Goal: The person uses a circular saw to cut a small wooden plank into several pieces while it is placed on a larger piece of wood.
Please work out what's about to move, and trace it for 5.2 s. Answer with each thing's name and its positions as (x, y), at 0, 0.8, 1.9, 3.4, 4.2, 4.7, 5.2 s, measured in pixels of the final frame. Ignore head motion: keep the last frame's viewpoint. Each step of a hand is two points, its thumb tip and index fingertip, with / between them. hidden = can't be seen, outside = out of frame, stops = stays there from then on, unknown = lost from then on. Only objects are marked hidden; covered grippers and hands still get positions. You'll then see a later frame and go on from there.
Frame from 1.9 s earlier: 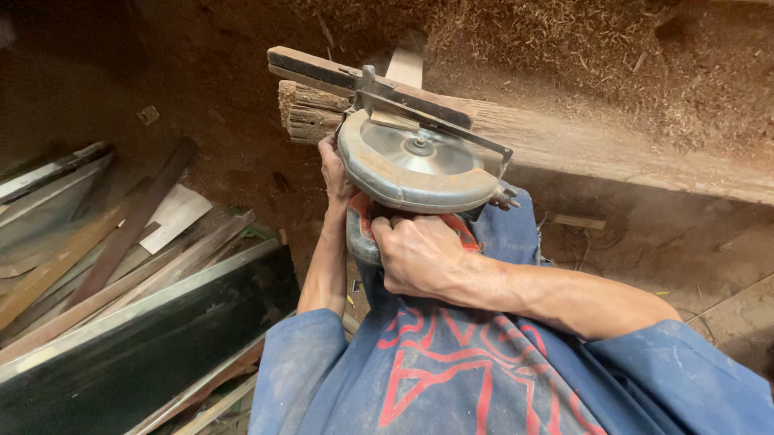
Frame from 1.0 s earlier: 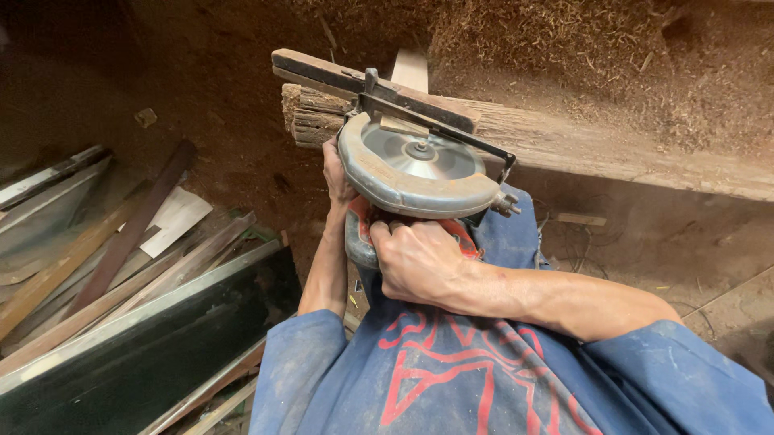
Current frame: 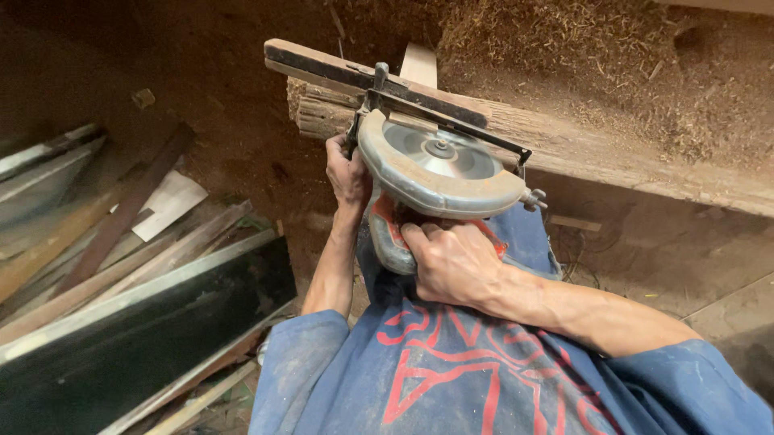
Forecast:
circular saw with red body and wooden guide: (431, 174) (433, 169) (460, 169) (613, 127) (619, 131) (615, 131) (572, 141)
pale wooden plank: (418, 69) (418, 69) (418, 69) (427, 83) (445, 84) (438, 85) (438, 81)
left hand: (361, 140)/(351, 137) (358, 136)/(349, 134) (366, 157)/(350, 149) (408, 111)/(426, 105) (439, 130)/(403, 88) (434, 99)/(395, 78) (386, 147)/(342, 121)
right hand: (427, 263)/(416, 236) (433, 256)/(422, 234) (499, 273)/(461, 229) (595, 184)/(607, 150) (596, 184)/(610, 151) (595, 184)/(605, 152) (561, 226)/(565, 190)

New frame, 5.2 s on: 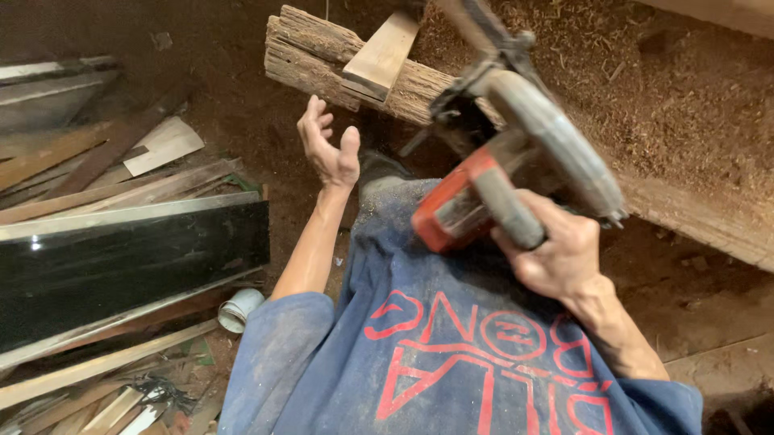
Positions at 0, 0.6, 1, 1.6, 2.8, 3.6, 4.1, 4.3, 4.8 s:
circular saw with red body and wooden guide: (520, 147) (410, 167) (408, 165) (405, 161) (404, 160) (404, 167) stops
left hand: (351, 127)/(310, 93) (346, 121)/(323, 96) (341, 120)/(319, 92) (340, 117)/(328, 93) (340, 115)/(326, 102) (344, 115)/(333, 101) stops
right hand: (499, 232)/(506, 195) (401, 250)/(384, 218) (400, 246)/(391, 222) (401, 247)/(390, 222) (388, 250)/(381, 224) (379, 255)/(376, 228) stops

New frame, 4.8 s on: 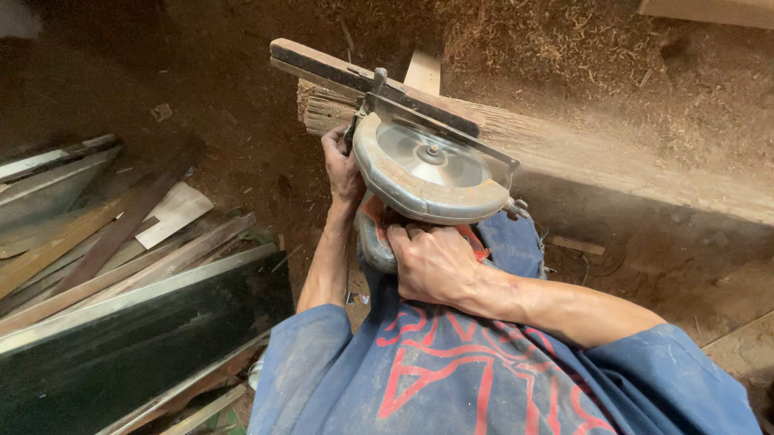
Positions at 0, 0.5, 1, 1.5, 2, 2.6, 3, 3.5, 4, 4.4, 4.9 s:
circular saw with red body and wooden guide: (422, 180) (423, 180) (423, 179) (421, 168) (479, 157) (513, 157) (471, 166) (465, 170) stops
left hand: (360, 138)/(345, 127) (363, 138)/(345, 127) (362, 135)/(342, 126) (347, 130)/(324, 127) (390, 142)/(348, 118) (384, 154)/(367, 138) (403, 143)/(375, 126) (396, 136)/(383, 130) (395, 133)/(381, 130) stops
right hand: (408, 264)/(402, 240) (409, 265)/(403, 240) (411, 269)/(403, 239) (429, 256)/(409, 220) (526, 264)/(510, 221) (520, 231)/(512, 197) (480, 246)/(457, 215) (469, 251)/(464, 229) (470, 253)/(461, 224) (466, 250)/(460, 225) (464, 250)/(455, 224)

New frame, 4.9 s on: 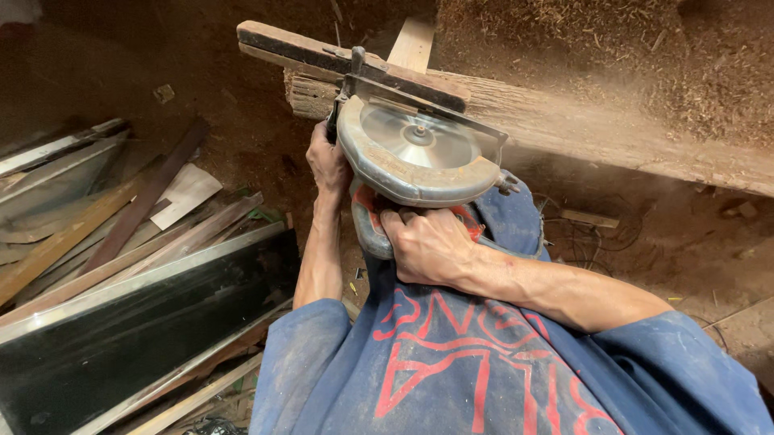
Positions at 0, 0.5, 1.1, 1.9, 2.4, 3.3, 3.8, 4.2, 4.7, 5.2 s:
circular saw with red body and wooden guide: (409, 160) (408, 160) (409, 159) (406, 154) (488, 149) outside (720, 213) (710, 225) (730, 210) (756, 184)
pale wooden plank: (412, 47) (412, 47) (412, 47) (412, 47) (412, 47) (422, 61) outside outside outside hidden
yellowish wooden plank: outside outside outside outside outside outside outside outside outside (431, 13)
left hand: (347, 125)/(337, 121) (346, 124)/(337, 119) (348, 122)/(337, 119) (340, 127)/(328, 114) (389, 148)/(367, 137) (416, 95)/(405, 80) outside outside outside (403, 70)/(351, 17)
right hand: (403, 247)/(393, 221) (401, 246)/(390, 218) (403, 247)/(390, 217) (411, 247)/(395, 213) (563, 281)/(531, 231) outside (684, 276)/(680, 243) (656, 284)/(663, 252) (683, 284)/(682, 248) (710, 264)/(722, 233)

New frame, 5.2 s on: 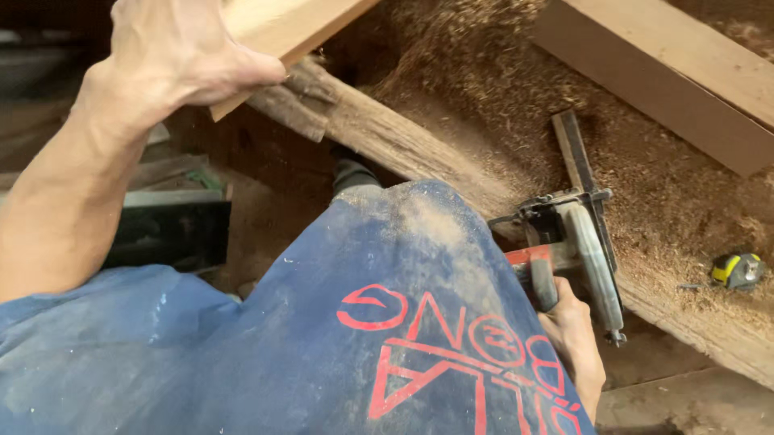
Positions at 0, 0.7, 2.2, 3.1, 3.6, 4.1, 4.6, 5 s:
circular saw with red body and wooden guide: (571, 248) (563, 250) (561, 254) (456, 226) (358, 213) (348, 212) stops
yellowish wooden plank: (288, 30) (343, 101) (327, 117) (299, 118) stops
left hand: (277, 74)/(236, 13) (350, 110)/(326, 99) (345, 131)/(337, 134) (305, 167)/(270, 137) (303, 164)/(273, 131) (290, 163)/(272, 131) (290, 159)/(279, 135) (293, 157)/(274, 137)
right hand: (529, 307)/(545, 283) (529, 300)/(540, 281) (524, 300)/(542, 278) (442, 302)/(453, 268) (343, 297)/(324, 259) (331, 290)/(327, 267) (328, 288)/(321, 260) (323, 290)/(317, 260)

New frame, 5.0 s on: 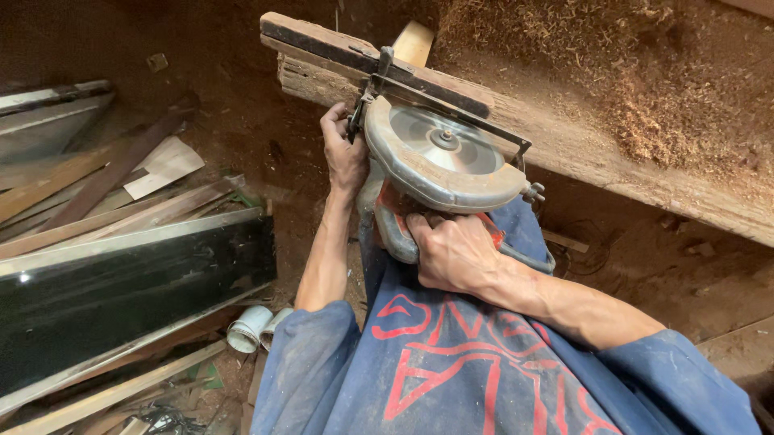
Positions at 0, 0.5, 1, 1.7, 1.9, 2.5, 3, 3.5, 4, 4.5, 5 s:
circular saw with red body and wooden guide: (435, 167) (434, 168) (434, 170) (436, 171) (437, 171) (437, 172) (438, 172) (420, 164) (535, 154) (530, 153) (457, 167)
left hand: (366, 121)/(341, 104) (368, 120)/(345, 104) (372, 120)/(347, 104) (374, 120)/(351, 104) (376, 120)/(352, 103) (378, 121)/(354, 104) (377, 121)/(352, 105) (335, 116)/(300, 106) (354, 121)/(323, 77) (359, 148)/(348, 127) (380, 130)/(370, 115)
right hand: (427, 252)/(416, 221) (420, 255)/(413, 228) (419, 258)/(410, 228) (417, 257)/(408, 230) (417, 259)/(410, 229) (418, 261)/(410, 229) (418, 261)/(410, 232) (433, 271)/(407, 224) (544, 252)/(555, 204) (523, 240)/(527, 197) (457, 253)/(436, 215)

